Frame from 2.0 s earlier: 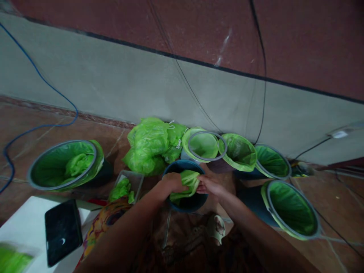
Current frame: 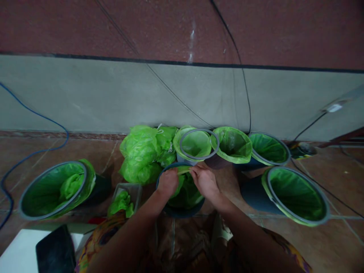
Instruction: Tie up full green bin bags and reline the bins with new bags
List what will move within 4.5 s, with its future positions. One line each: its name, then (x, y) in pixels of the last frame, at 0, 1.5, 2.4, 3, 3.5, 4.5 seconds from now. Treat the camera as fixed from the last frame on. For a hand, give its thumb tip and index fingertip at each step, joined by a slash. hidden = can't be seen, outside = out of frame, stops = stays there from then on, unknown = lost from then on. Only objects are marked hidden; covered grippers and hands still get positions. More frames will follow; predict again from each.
green bin bag: (185, 190) (187, 190) (191, 199) (186, 199) (182, 203) (179, 202)
left hand: (175, 175)/(176, 175) (173, 171)/(174, 170) (175, 168)/(177, 166) (157, 164)/(161, 161) (174, 169)/(177, 167) (173, 169)/(174, 171)
right hand: (192, 171)/(189, 173) (201, 171)/(197, 166) (190, 175)/(188, 169) (208, 177)/(207, 179) (191, 176)/(190, 173) (197, 176)/(193, 175)

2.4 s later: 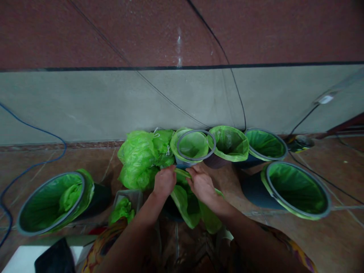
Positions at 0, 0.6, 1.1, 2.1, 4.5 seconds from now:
green bin bag: (191, 202) (185, 202) (182, 207) (180, 206) hidden
left hand: (173, 172)/(175, 169) (154, 169)/(158, 165) (171, 173)/(175, 171) (171, 173)/(172, 175) unknown
right hand: (188, 178)/(186, 172) (206, 178)/(205, 180) (189, 178)/(189, 175) (196, 178)/(192, 178) unknown

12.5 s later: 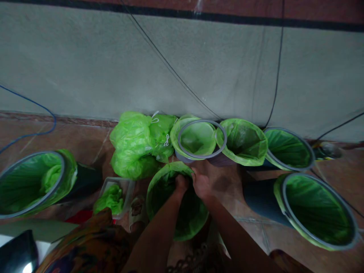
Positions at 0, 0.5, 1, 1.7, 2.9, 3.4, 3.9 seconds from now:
grey bin rim ring: (202, 139) (202, 139) (202, 139) (202, 139) (175, 195) (179, 198) (178, 196)
left hand: (188, 177)/(187, 178) (184, 178)/(182, 181) (171, 169)/(172, 167) (164, 171)/(159, 162) (147, 178)/(149, 182) (150, 187)/(150, 186) unknown

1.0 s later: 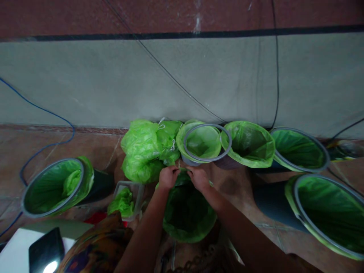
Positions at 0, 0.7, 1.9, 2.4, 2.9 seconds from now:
grey bin rim ring: (208, 143) (208, 143) (183, 197) (187, 200) (187, 199)
left hand: (179, 172)/(179, 170) (172, 173)/(167, 165) (157, 181)/(158, 184) (159, 189)/(159, 188) unknown
right hand: (189, 173)/(186, 169) (221, 183)/(218, 180) (211, 208)/(211, 215) (216, 208)/(217, 206) (216, 208)/(216, 207)

